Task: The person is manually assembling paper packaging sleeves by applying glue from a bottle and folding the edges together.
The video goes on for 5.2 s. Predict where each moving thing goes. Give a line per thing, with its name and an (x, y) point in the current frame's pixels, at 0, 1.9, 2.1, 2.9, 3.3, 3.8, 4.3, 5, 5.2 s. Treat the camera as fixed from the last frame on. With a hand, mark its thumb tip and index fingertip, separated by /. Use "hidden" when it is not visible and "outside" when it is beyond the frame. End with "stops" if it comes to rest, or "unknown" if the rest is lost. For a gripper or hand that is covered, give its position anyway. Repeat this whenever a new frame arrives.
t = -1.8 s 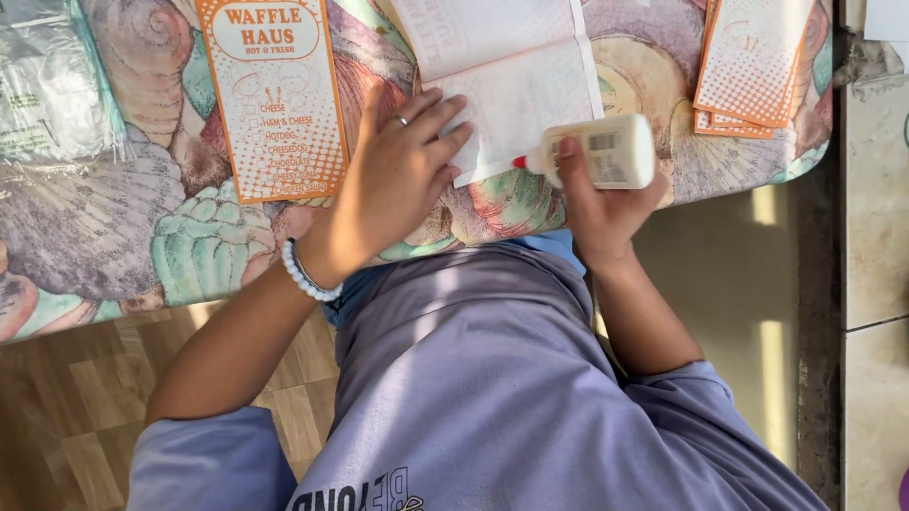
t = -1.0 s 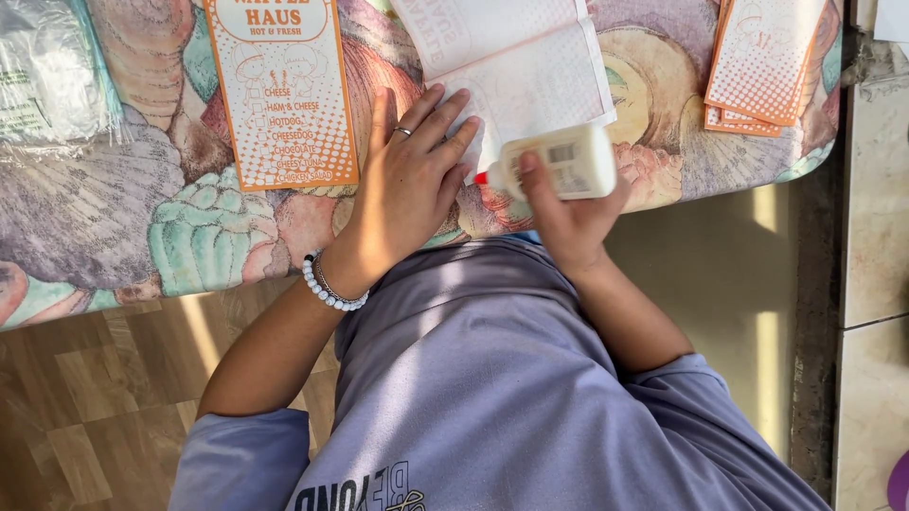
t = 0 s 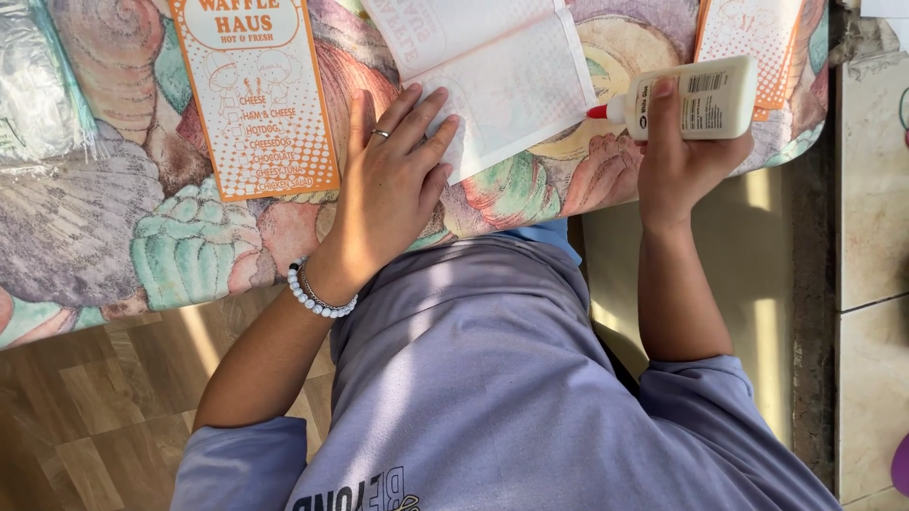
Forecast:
white glue bottle with red tip: (685, 101) hidden outside outside stops
orange and white Waffle Haus paper sleeve: (486, 54) (507, 83) (512, 93) (501, 124) (489, 148) (456, 91) (512, 104) (506, 97) (501, 83)
left hand: (447, 165)/(457, 122) (484, 62)/(485, 12) (493, 105)/(487, 15) (466, 80)/(457, 62) (448, 84)/(446, 87) (339, 74)/(349, 58) (432, 60)/(428, 66) (394, 55)/(394, 61) (405, 82)/(404, 24)

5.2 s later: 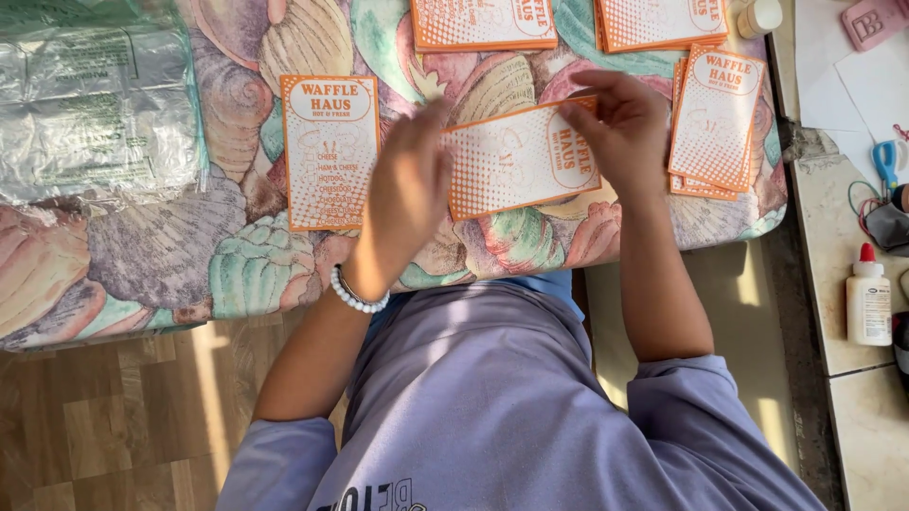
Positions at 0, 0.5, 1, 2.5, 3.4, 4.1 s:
orange and white Waffle Haus paper sleeve: (520, 158) (516, 165) (539, 189) (721, 138) stops
orange and white Waffle Haus paper sleeve: (331, 152) (331, 152) (331, 152) (476, 138) (579, 102) (535, 145)
left hand: (449, 150)/(453, 111) (495, 210)/(469, 151) (542, 246)/(506, 197) (423, 222)/(436, 167) (529, 200)/(511, 156) (499, 165)/(522, 102)
right hand: (562, 107)/(571, 82) (517, 147)/(508, 124) (585, 240)/(631, 196) (493, 220)/(482, 207) (581, 171)/(622, 136) (597, 147)/(623, 131)

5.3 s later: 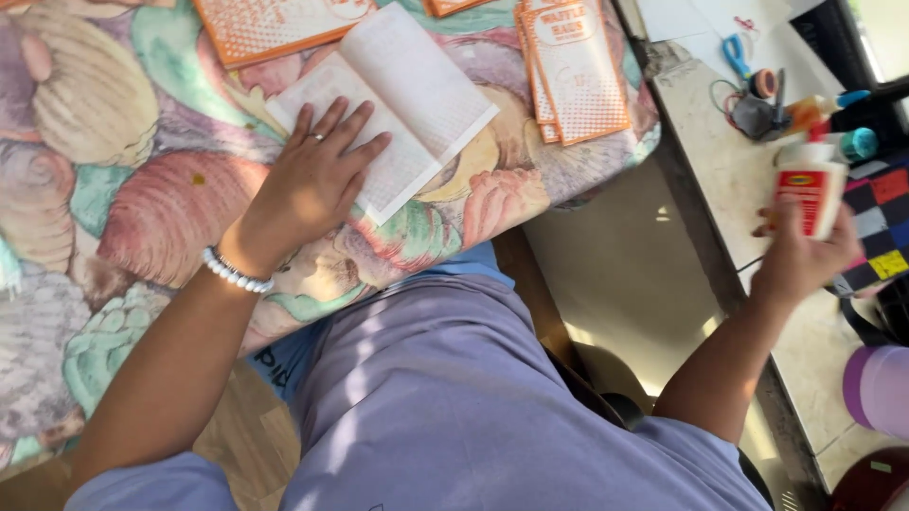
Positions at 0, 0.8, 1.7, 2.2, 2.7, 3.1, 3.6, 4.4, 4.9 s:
white glue bottle with red tip: (808, 190) (404, 182) (437, 151) (413, 171) (398, 181) (440, 150) (524, 117) (555, 138) (465, 164)
orange and white Waffle Haus paper sleeve: (386, 111) (384, 113) (388, 112) (390, 114) (391, 114) (394, 112) (382, 122) (372, 119) (357, 114)
left hand: (365, 168)/(388, 137) (374, 204)/(388, 153) (372, 202)/(392, 151) (375, 205)/(391, 151) (375, 205)/(390, 149) (375, 203)/(390, 148) (381, 198)/(386, 151) (391, 211)/(398, 179) (360, 207)/(360, 178)
right hand: (784, 194)/(797, 195) (413, 192)/(443, 165) (458, 144)/(475, 167) (433, 164)/(450, 175) (415, 178)/(433, 179) (463, 141)/(475, 154) (547, 109)/(564, 109) (553, 125)/(557, 119) (467, 158)/(479, 135)

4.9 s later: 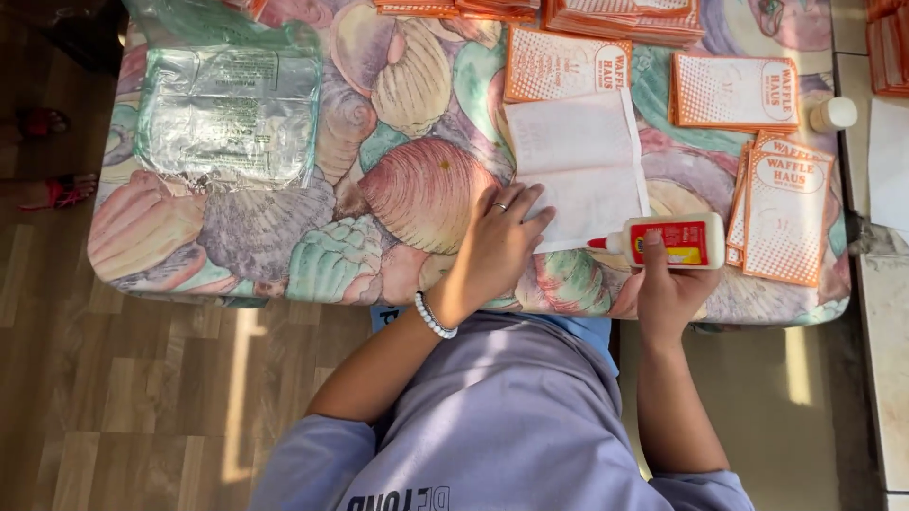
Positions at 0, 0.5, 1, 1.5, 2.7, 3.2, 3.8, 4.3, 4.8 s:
white glue bottle with red tip: (668, 243) (602, 256) (616, 252) (632, 249) (724, 235) (730, 231) outside outside outside
orange and white Waffle Haus paper sleeve: (578, 169) (575, 172) (576, 170) (576, 171) (579, 172) (582, 171) (540, 144) (565, 154) (568, 199)
left hand: (538, 238)/(550, 216) (532, 244)/(543, 215) (534, 245)/(544, 215) (534, 245)/(545, 215) (533, 246)/(547, 212) (531, 245)/(547, 211) (522, 143)/(480, 68) (490, 137)/(525, 78) (534, 174)/(553, 117)
right hand: (647, 241)/(667, 228) (577, 257)/(605, 243) (593, 252)/(614, 238) (605, 249)/(630, 234) (704, 224)/(714, 227) (718, 218)/(726, 225) outside unknown

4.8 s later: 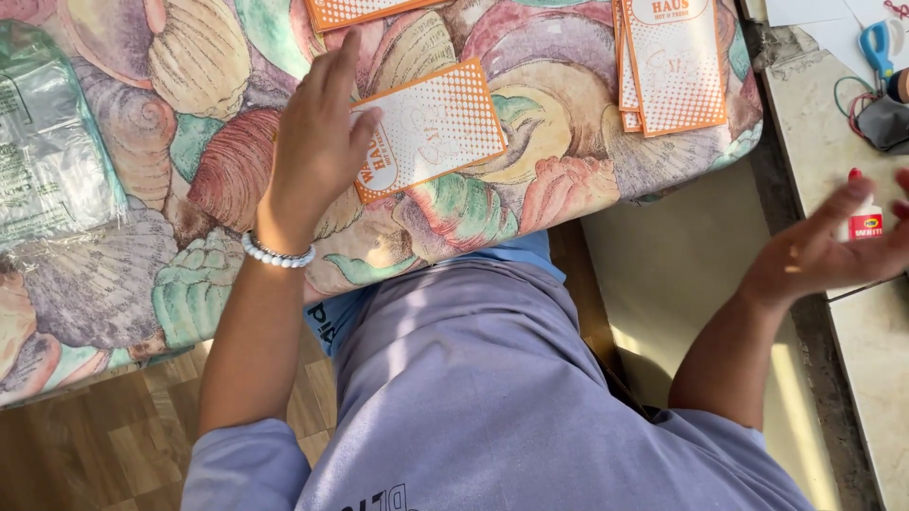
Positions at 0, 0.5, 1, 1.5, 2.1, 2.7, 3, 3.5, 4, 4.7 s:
orange and white Waffle Haus paper sleeve: (422, 131) (461, 116) (469, 159) (464, 162) (430, 163) (431, 153) (446, 148) (463, 135) stops
left hand: (374, 116)/(357, 40) (416, 153)/(410, 146) (432, 123)/(425, 109) (417, 130)/(415, 121) (395, 132)/(397, 128) (340, 149)/(335, 101) (356, 119)/(364, 119) (363, 123)/(367, 119) (401, 159)/(386, 107) (424, 181)/(402, 121)
right hand: (862, 173)/(887, 171) (519, 158)/(587, 68) (491, 126)/(572, 39) (514, 113)/(595, 31) (435, 124)/(464, 45) (478, 150)/(493, 48) (521, 109)/(574, 15) (551, 81)/(607, 12) (503, 74)/(506, 55) (519, 107)/(509, 79)

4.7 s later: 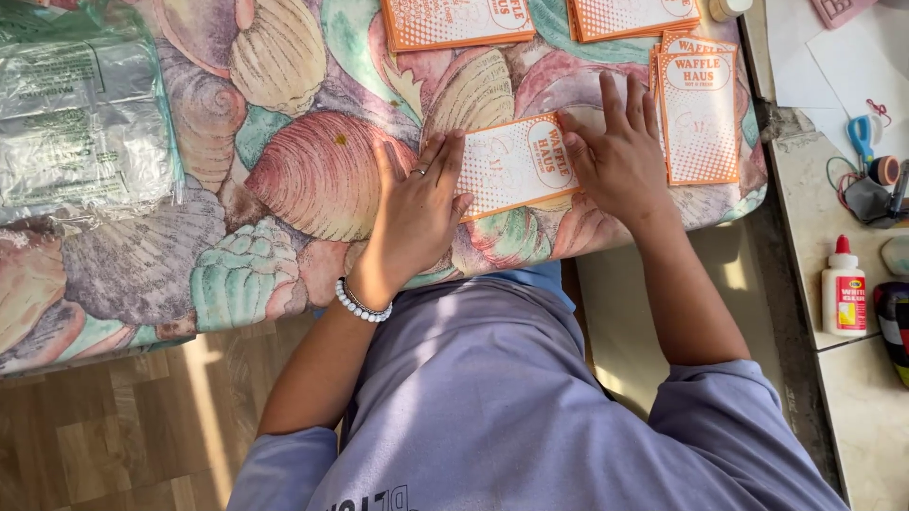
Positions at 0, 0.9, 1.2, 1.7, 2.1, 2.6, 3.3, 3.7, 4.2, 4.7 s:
orange and white Waffle Haus paper sleeve: (511, 165) (685, 126) (691, 110) (730, 59) (711, 49) (638, 15) hidden hidden hidden hidden
stack of Waffle Haus paper sleeves: (696, 111) (696, 111) (703, 109) (742, 53) (721, 44) (640, 15) outside stops
bunch of Waffle Haus printed sheets: (457, 20) (457, 20) (457, 20) (457, 20) (457, 20) (457, 20) (438, 7) (436, 4) outside (480, 86)
left hand: (472, 195)/(461, 137) (645, 117)/(621, 90) (690, 110)/(654, 76) (680, 84)/(691, 43) (656, 88)/(657, 74) (469, 1)/outside (404, 73)/outside (390, 62)/(375, 29) unknown
right hand: (566, 140)/(555, 115) (721, 134)/(765, 104) (704, 108)/(737, 96) (708, 95)/(743, 48) (677, 93)/(724, 46) (665, 17)/(672, 28) (422, 60)/(425, 36) (429, 29)/(435, 33) outside (548, 126)/(548, 84)

